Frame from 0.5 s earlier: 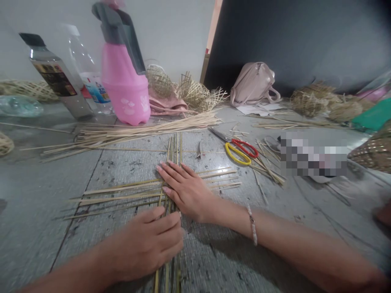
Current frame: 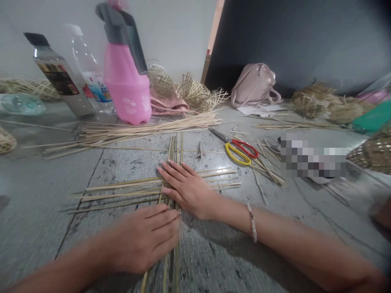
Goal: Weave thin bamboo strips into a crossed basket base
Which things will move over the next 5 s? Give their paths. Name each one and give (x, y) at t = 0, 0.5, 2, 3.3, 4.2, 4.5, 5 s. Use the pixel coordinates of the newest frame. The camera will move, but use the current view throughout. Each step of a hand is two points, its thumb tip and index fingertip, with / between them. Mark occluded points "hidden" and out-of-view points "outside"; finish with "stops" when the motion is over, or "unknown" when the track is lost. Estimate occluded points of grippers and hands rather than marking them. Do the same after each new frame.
left hand: (173, 242)/(178, 234) (171, 246)/(179, 234) (178, 236)/(187, 227) (180, 218)/(187, 216) (182, 228)/(184, 225) (185, 227)/(187, 222) (168, 211)/(176, 205)
right hand: (163, 190)/(157, 170) (163, 193)/(157, 172) (164, 188)/(156, 171) (164, 189)/(155, 171) (164, 186)/(156, 171) (167, 185)/(158, 166) (181, 211)/(184, 213)

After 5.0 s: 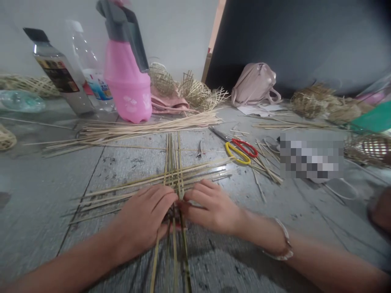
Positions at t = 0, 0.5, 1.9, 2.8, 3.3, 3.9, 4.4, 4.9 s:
left hand: (169, 209)/(177, 204) (185, 188)/(195, 176) (180, 193)/(193, 175) (178, 192)/(193, 173) (178, 191)/(194, 173) (179, 192)/(193, 172) (181, 189)/(192, 171) (187, 199)/(191, 171)
right hand: (182, 209)/(184, 211) (181, 213)/(179, 212) (181, 224)/(190, 225) (182, 231)/(191, 229) (183, 237)/(191, 233) (183, 222)/(188, 221) (186, 216)/(191, 213) (201, 222)/(190, 221)

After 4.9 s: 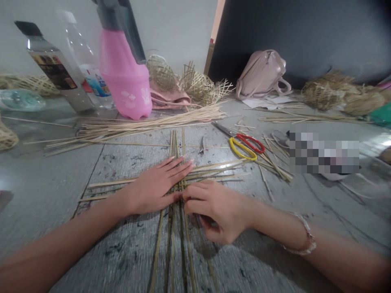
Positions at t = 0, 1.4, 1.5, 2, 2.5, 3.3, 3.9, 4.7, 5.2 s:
left hand: (189, 197)/(193, 168) (186, 190)/(196, 168) stops
right hand: (204, 222)/(192, 220) (201, 206)/(186, 190) (202, 212)/(188, 192) (193, 196)/(192, 193) (186, 199)/(196, 207) (188, 209)/(201, 216) (184, 185)/(180, 165) (178, 200)/(175, 164) (178, 200)/(175, 164)

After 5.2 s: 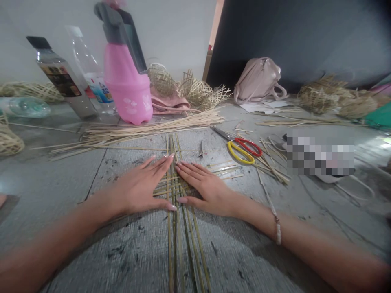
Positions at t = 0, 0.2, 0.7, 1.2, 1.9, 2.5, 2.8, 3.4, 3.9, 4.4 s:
left hand: (176, 210)/(173, 157) (177, 211)/(173, 157) (176, 214)/(174, 161) (175, 213)/(175, 160) (177, 213)/(173, 164) (175, 216)/(174, 170) (175, 214)/(173, 169) (174, 213)/(171, 169) (181, 208)/(173, 165) (184, 206)/(175, 165)
right hand: (178, 203)/(175, 168) (178, 203)/(174, 168) (178, 203)/(173, 171) (178, 203)/(173, 174) (177, 201)/(171, 175) (179, 202)/(173, 177) (178, 202)/(171, 175) (179, 202)/(172, 174) (181, 200)/(175, 169) (183, 199)/(174, 170)

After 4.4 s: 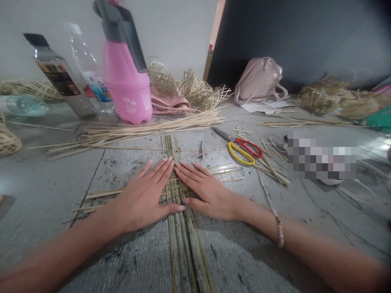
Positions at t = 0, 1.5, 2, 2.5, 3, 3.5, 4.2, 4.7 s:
left hand: (184, 207)/(174, 165) (158, 195)/(170, 177) (162, 192)/(167, 178) (163, 193)/(159, 182) (162, 188)/(173, 173) (156, 188)/(173, 180) (154, 187)/(173, 179) (159, 187)/(173, 177)
right hand: (182, 200)/(173, 171) (195, 189)/(176, 171) (193, 188)/(178, 169) (178, 206)/(181, 174) (184, 193)/(180, 176) (199, 179)/(184, 162) (181, 198)/(185, 187) (181, 199)/(183, 177)

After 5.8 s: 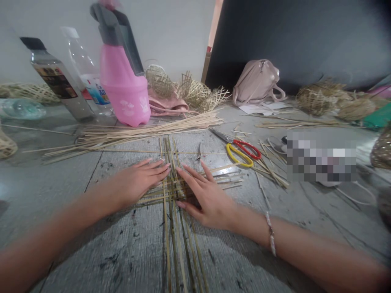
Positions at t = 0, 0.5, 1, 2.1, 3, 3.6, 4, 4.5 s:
left hand: (153, 181)/(171, 174) (162, 228)/(180, 193) (158, 218)/(186, 209) (177, 232)/(197, 223) (175, 233)/(197, 226) (184, 246)/(197, 224) (178, 281)/(203, 204) (175, 186)/(177, 159)
right hand: (180, 201)/(175, 171) (192, 198)/(175, 175) (187, 199)/(174, 177) (235, 147)/(226, 144) (221, 153)/(220, 148) (194, 176)/(195, 173) (198, 176)/(198, 173) (178, 206)/(173, 182)

